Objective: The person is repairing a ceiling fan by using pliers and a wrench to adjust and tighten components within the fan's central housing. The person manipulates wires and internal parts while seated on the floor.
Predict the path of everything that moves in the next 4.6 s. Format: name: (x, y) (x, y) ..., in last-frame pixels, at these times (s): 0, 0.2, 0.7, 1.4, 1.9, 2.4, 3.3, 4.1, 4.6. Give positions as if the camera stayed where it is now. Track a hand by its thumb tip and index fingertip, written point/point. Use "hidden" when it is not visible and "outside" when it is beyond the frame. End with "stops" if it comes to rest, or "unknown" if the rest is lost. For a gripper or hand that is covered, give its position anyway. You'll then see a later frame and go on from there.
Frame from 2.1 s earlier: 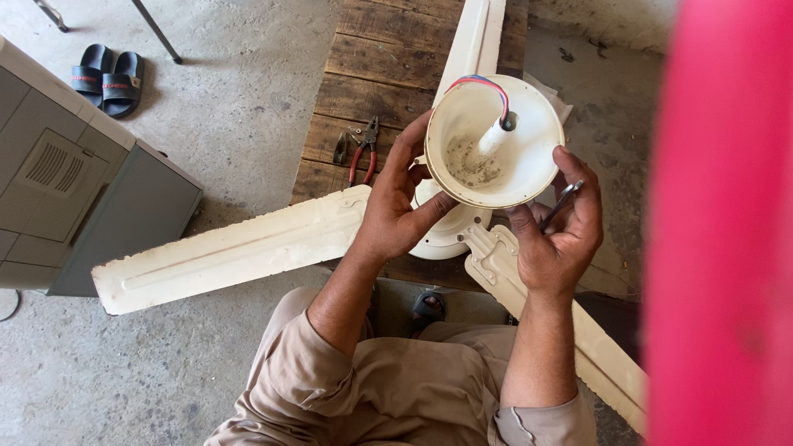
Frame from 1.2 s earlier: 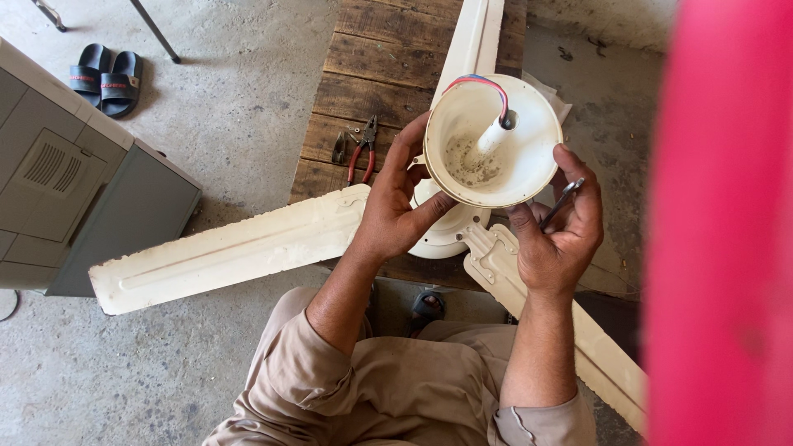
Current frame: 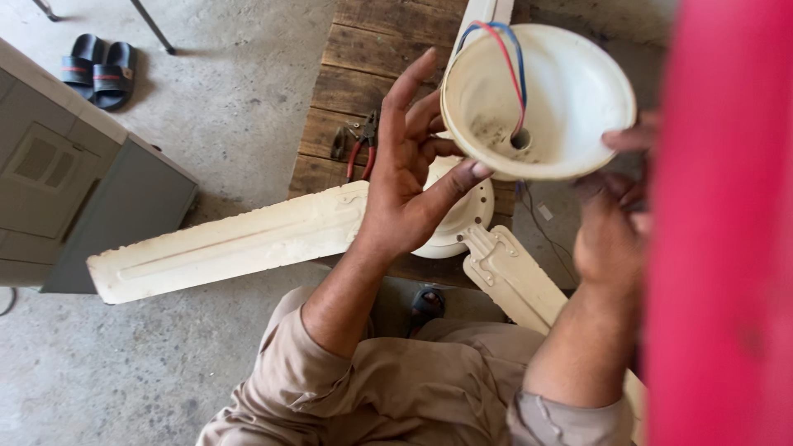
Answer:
cream canopy cup with gold rim: (537, 102) (539, 77) (537, 75) (519, 61) (512, 63) (533, 66) (494, 46) (449, 21) (422, 75)
small metal wrench: (605, 191) (612, 186) (633, 169) (604, 113) (596, 112) (611, 152) (605, 28) hidden hidden
left hand: (480, 173)/(422, 74) (479, 155)/(431, 72) (490, 153)/(490, 113) (485, 150)/(470, 92) (491, 148)/(503, 114) (492, 147)/(506, 126) (470, 130)/(491, 158) (502, 136)/(508, 156) (507, 154)/(513, 135)
right hand: (579, 170)/(629, 130) (584, 135)/(615, 103) (545, 151)/(605, 98) (481, 136)/(593, 34) (476, 121)/(584, 29) (479, 126)/(578, 46) (483, 59)/outside outside/(463, 22) (458, 51)/(446, 88)

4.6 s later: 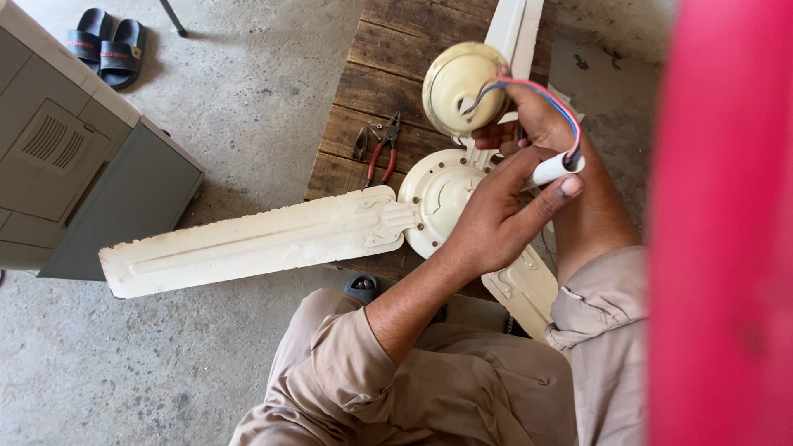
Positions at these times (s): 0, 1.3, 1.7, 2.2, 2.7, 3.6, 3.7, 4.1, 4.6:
cream canopy cup with gold rim: (466, 89) (457, 116) stops
cracked cream canopy cup: (456, 193) hidden (486, 200) stops
small metal wrench: hidden (516, 115) hidden hidden hidden (511, 213) (515, 212) (518, 216) (512, 210)
left hand: (569, 187)/(569, 165) (532, 180)/(540, 144) (451, 215)/(480, 167) (458, 221)/(471, 167) (462, 222)/(473, 170) (476, 226)/(469, 173) (481, 223)/(461, 176) (474, 234)/(471, 171) (481, 229)/(467, 178)
right hand: (504, 69)/(483, 103) (501, 121)/(497, 129) (476, 226)/(512, 187) (457, 218)/(493, 179) (460, 220)/(493, 184) (475, 214)/(502, 184) (479, 213)/(503, 181) (475, 222)/(514, 180) (488, 223)/(513, 172)

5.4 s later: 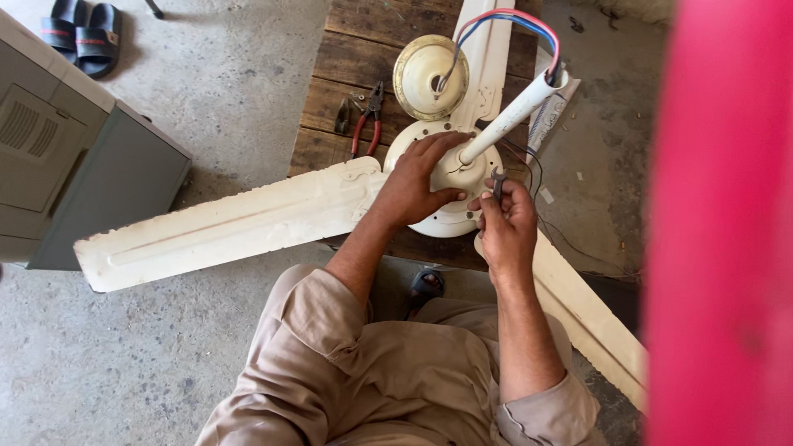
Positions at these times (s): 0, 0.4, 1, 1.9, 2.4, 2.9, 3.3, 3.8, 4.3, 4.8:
cracked cream canopy cup: (458, 168) (451, 167) (457, 168) (455, 160) (459, 165) (470, 154) (466, 154) (477, 144) (506, 127) (509, 124)
small metal wrench: (496, 196) (482, 205) (490, 186) (488, 178) (488, 181) hidden hidden hidden (553, 130) (555, 149)
left hand: (460, 200)/(461, 135) (462, 198)/(462, 136) (455, 195)/(465, 142) (464, 188)/(462, 134) (466, 201)/(449, 130) (475, 185)/(460, 121) (469, 215)/(460, 118) (475, 184)/(471, 104) (509, 181)/(498, 77) (505, 176)/(498, 76)
right hand: (480, 195)/(483, 186) (483, 195)/(484, 182) (460, 192)/(484, 165) (466, 180)/(485, 149) (445, 200)/(482, 144) (451, 185)/(487, 133) (448, 185)/(494, 122) (449, 168)/(499, 115) (473, 155)/(535, 96) (481, 167)/(539, 68)

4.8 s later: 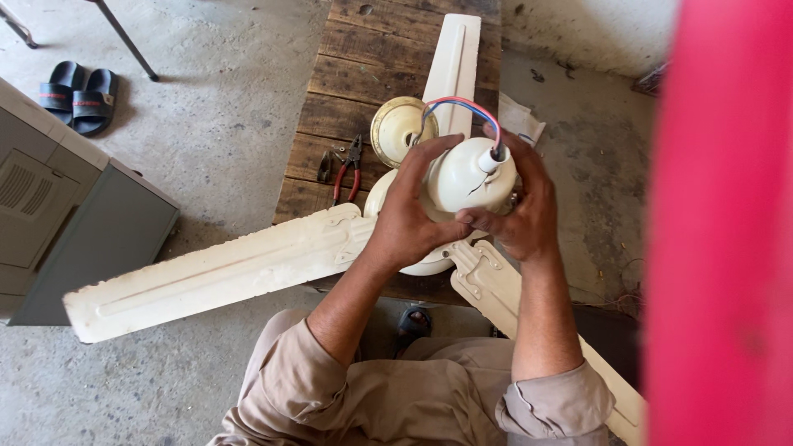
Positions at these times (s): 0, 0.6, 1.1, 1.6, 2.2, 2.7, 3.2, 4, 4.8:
cracked cream canopy cup: (471, 178) (495, 165) (480, 160) (453, 110) (423, 101) (427, 79) (419, 100) (411, 150) (411, 150)
small metal wrench: (512, 199) (539, 182) (540, 115) (586, 121) (550, 76) (504, 38) (486, 90) hidden (463, 274)
left hand: (473, 223)/(458, 139) (486, 217)/(470, 124) (482, 236)/(447, 117) (443, 163)/(438, 130) (453, 168)/(430, 124) (466, 182)/(421, 143) (467, 192)/(437, 169) (413, 198)/(408, 183) (433, 278)/(426, 269)
right hand: (448, 217)/(492, 132) (462, 197)/(498, 130) (477, 142)/(505, 120) (487, 45)/(502, 92) (504, 68)/(514, 67) (475, 58)/(488, 57) (456, 101)/(467, 100) (510, 137)/(502, 148) (465, 270)/(464, 266)

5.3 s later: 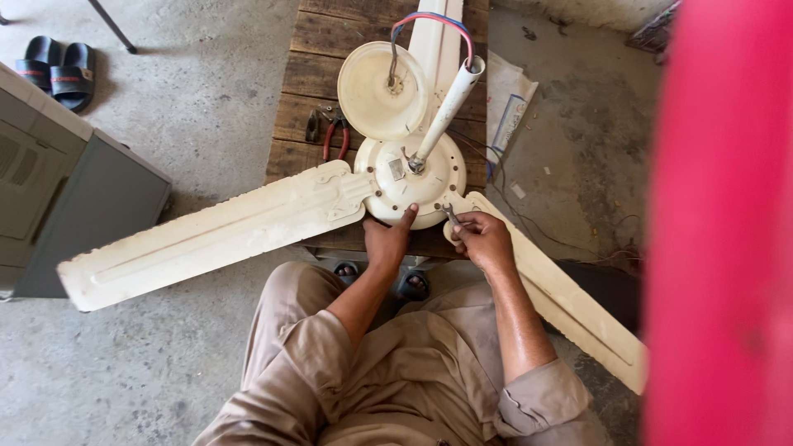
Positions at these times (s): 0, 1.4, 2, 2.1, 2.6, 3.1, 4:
small metal wrench: (454, 222) (457, 217) (454, 237) (448, 236) (439, 232) (432, 231) (448, 221)
left hand: (414, 210)/(385, 223) (434, 207)/(376, 213) (431, 206)/(376, 213) (430, 206)/(374, 211) (431, 206)/(375, 212) (429, 206)/(380, 215) (429, 207)/(370, 212)
right hand: (456, 228)/(456, 223) (463, 216)/(475, 222) (457, 238)/(445, 247) (453, 238)/(439, 249) (440, 236)/(430, 246) (434, 225)/(417, 234) (453, 228)/(460, 245)

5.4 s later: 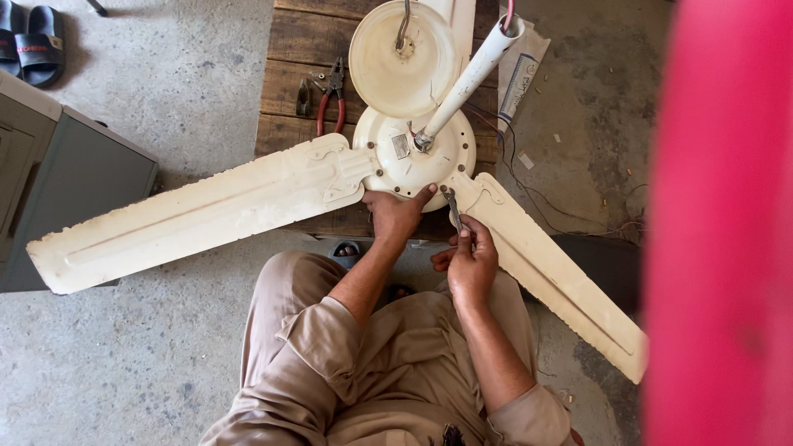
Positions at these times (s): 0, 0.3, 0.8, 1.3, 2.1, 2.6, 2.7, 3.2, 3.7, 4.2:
small metal wrench: (455, 214) (448, 216) (435, 220) (460, 192) (468, 201) (438, 216) (439, 214) (427, 213) (460, 195) (457, 157)
right hand: (462, 230)/(456, 218) (454, 231)/(452, 216) (434, 223)/(439, 209) (482, 194)/(475, 187) (473, 220)/(473, 214) (439, 227)/(438, 222) (439, 226)/(438, 221) (427, 209)/(416, 219) (466, 205)/(464, 210) (477, 149)/(470, 149)

